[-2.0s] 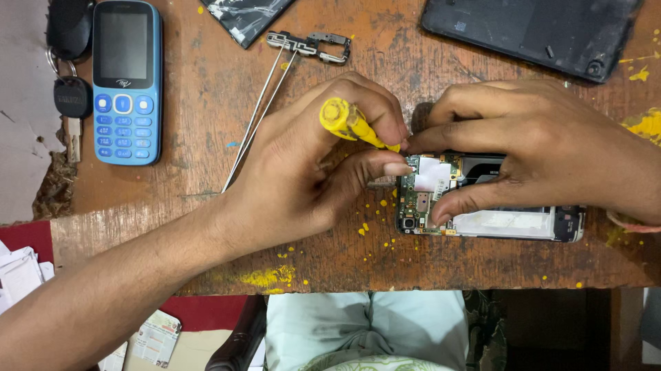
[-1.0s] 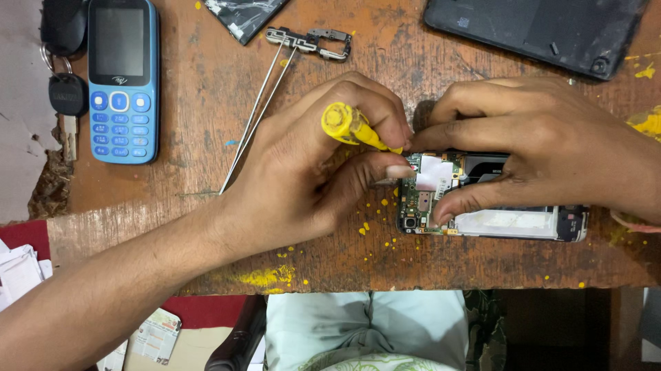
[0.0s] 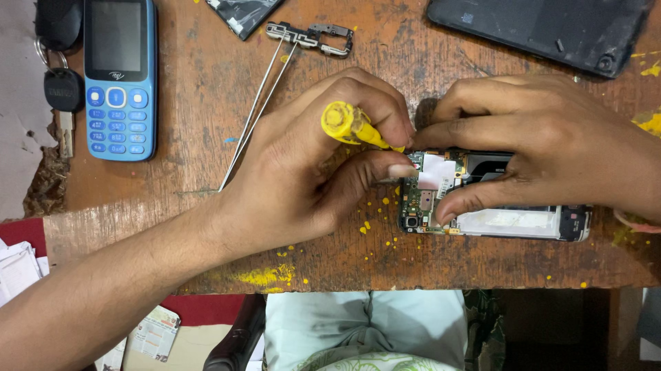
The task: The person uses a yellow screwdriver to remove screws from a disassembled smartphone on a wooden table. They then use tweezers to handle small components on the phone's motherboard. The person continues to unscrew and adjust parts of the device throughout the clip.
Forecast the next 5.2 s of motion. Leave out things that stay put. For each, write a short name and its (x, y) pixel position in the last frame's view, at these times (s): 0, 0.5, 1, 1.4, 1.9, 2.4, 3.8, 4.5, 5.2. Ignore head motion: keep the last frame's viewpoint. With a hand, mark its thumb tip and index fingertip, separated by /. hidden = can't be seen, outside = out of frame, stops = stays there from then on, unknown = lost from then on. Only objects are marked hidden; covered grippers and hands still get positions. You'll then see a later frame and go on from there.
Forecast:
yellow screwdriver: (362, 130) (362, 133) (365, 136) (371, 135) (375, 129) (374, 128) (411, 94) (417, 77) (446, 116)
disassembled smartphone with exposed motherboard: (494, 196) (492, 196) (494, 195) (495, 196) (494, 195) (494, 196) (500, 192) (504, 190) (506, 189)
left hand: (407, 161)/(390, 147) (406, 162)/(390, 148) (410, 166)/(392, 147) (416, 168)/(398, 144) (417, 166)/(402, 138) (414, 161)/(400, 137) (410, 142)/(437, 61) (428, 124)/(445, 22) (421, 127)/(497, 71)
right hand: (457, 223)/(427, 148) (452, 222)/(425, 148) (453, 225)/(423, 150) (451, 225)/(427, 147) (450, 223)/(426, 149) (450, 225)/(425, 149) (455, 216)/(443, 136) (453, 212)/(428, 140) (451, 208)/(434, 131)

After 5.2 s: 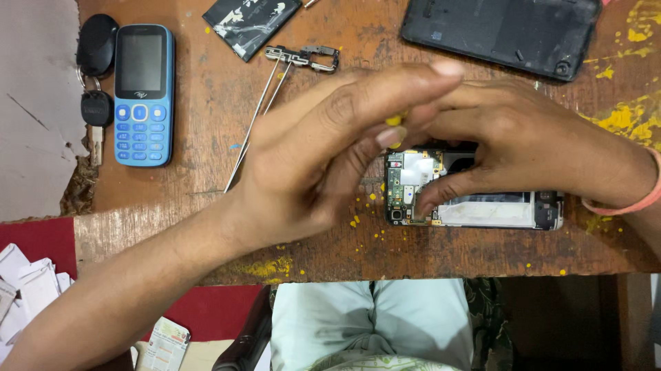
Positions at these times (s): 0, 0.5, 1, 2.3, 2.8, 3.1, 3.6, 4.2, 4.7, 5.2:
yellow screwdriver: (395, 120) (402, 121) (398, 128) (396, 107) (382, 98) (381, 106) (394, 115) (385, 147) (390, 140) (395, 132)
left hand: (382, 132)/(418, 82) (394, 147)/(423, 73) (408, 137)/(443, 67) (393, 139)/(416, 66) (396, 131)/(414, 54) (405, 135)/(415, 78) (392, 127)/(422, 74) (410, 147)/(434, 88) (401, 165)/(421, 99) (407, 164)/(390, 100)
right hand: (429, 208)/(409, 141) (430, 206)/(419, 145) (430, 207)/(424, 152) (429, 213)/(402, 139) (427, 210)/(410, 147) (428, 208)/(406, 139) (426, 211)/(408, 143) (434, 203)/(400, 129) (425, 214)/(401, 127) (440, 194)/(418, 112)

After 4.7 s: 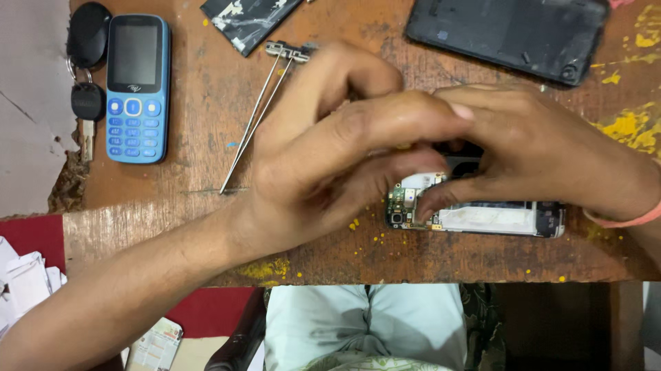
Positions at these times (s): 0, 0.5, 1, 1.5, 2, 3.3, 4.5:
yellow screwdriver: (404, 143) (410, 135) (400, 148) (412, 124) hidden (392, 122) (378, 126)
disassembled smartphone with exposed motherboard: (475, 195) (478, 198) (456, 212) (457, 213) (453, 210) (457, 207) (461, 206)
left hand: (413, 169)/(439, 102) (419, 168)/(408, 102) (423, 173)/(428, 120) (407, 146)/(419, 99) (405, 159)/(443, 125) (385, 163)/(403, 88) (396, 151)/(402, 57)
right hand: (432, 218)/(411, 128) (448, 198)/(428, 113) (415, 214)/(401, 150) (429, 213)/(400, 160) (437, 200)/(434, 152) (435, 200)/(408, 154) (509, 276)/(467, 222)

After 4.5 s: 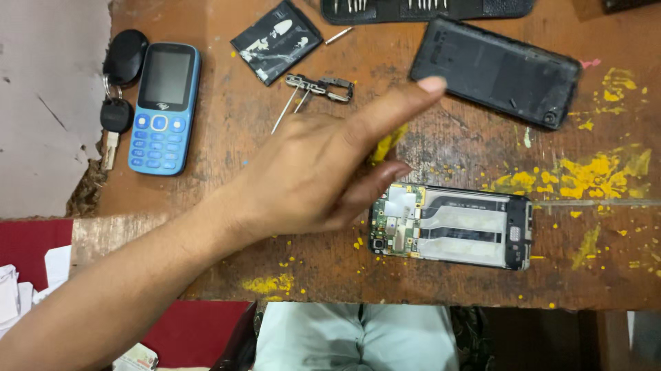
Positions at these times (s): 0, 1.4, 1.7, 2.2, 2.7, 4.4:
yellow screwdriver: (386, 146) (389, 147) (354, 126) (356, 111) (343, 130) hidden
left hand: (399, 170)/(411, 92) (373, 170)/(375, 117) (364, 129)/(349, 105) (358, 123)/(344, 130) (362, 124)/(343, 135) unknown
right hand: (495, 291)/(457, 241) (455, 212)/(434, 179) (456, 215)/(433, 180) (483, 215)/(471, 187) (493, 208)/(478, 184) (497, 201)/(474, 177)

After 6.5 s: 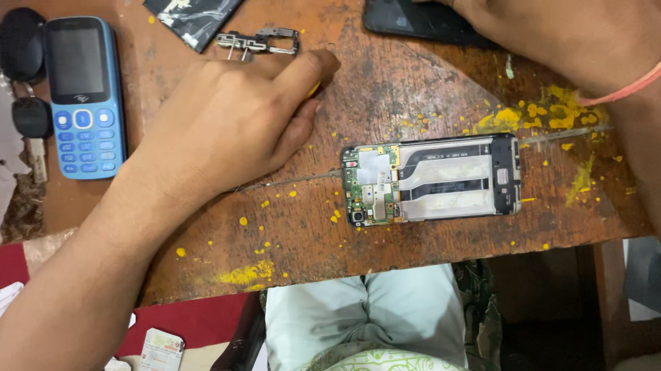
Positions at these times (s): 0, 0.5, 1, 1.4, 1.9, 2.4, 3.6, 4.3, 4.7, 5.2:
yellow screwdriver: (313, 91) (314, 89) (268, 103) stops
disassembled smartphone with exposed motherboard: (431, 180) (431, 180) (429, 177) (398, 159) (376, 144) (375, 146) (377, 139) (376, 143) (389, 147) (389, 145)
left hand: (308, 108)/(320, 64) (312, 105)/(321, 67) (392, 247)/(392, 122) (336, 188)/(356, 80) (329, 171)/(321, 103) (335, 128)/(338, 83) (320, 127)/(339, 86) (319, 125)/(327, 99) (339, 142)/(340, 126) (326, 217)/(333, 212)

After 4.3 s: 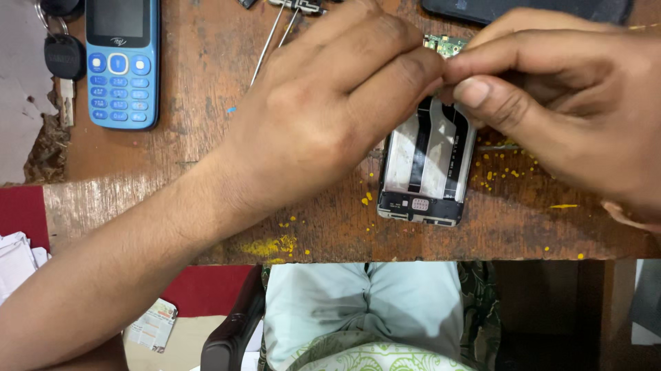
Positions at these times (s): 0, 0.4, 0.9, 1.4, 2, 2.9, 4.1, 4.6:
yellow screwdriver: (341, 71) (341, 71) (341, 71) (341, 71) (341, 71) (341, 71) (425, 78) (423, 92)
disassembled smartphone with exposed motherboard: (432, 132) (439, 138) (436, 137) (456, 143) (457, 143) (452, 143) (470, 154) (468, 154)
left hand: (397, 100)/(418, 72) (408, 123)/(417, 105) (372, 200)/(380, 196) (373, 200)/(366, 185) (370, 201)/(380, 194) (374, 188)/(378, 181) (391, 117)/outside (386, 123)/(445, 33)
right hand: (470, 91)/(448, 84) (505, 99)/(459, 89) (480, 233)/(414, 129) (472, 224)/(422, 123) (466, 226)/(419, 124) (474, 223)/(424, 121) (481, 221)/(428, 128) (475, 222)/(431, 133)

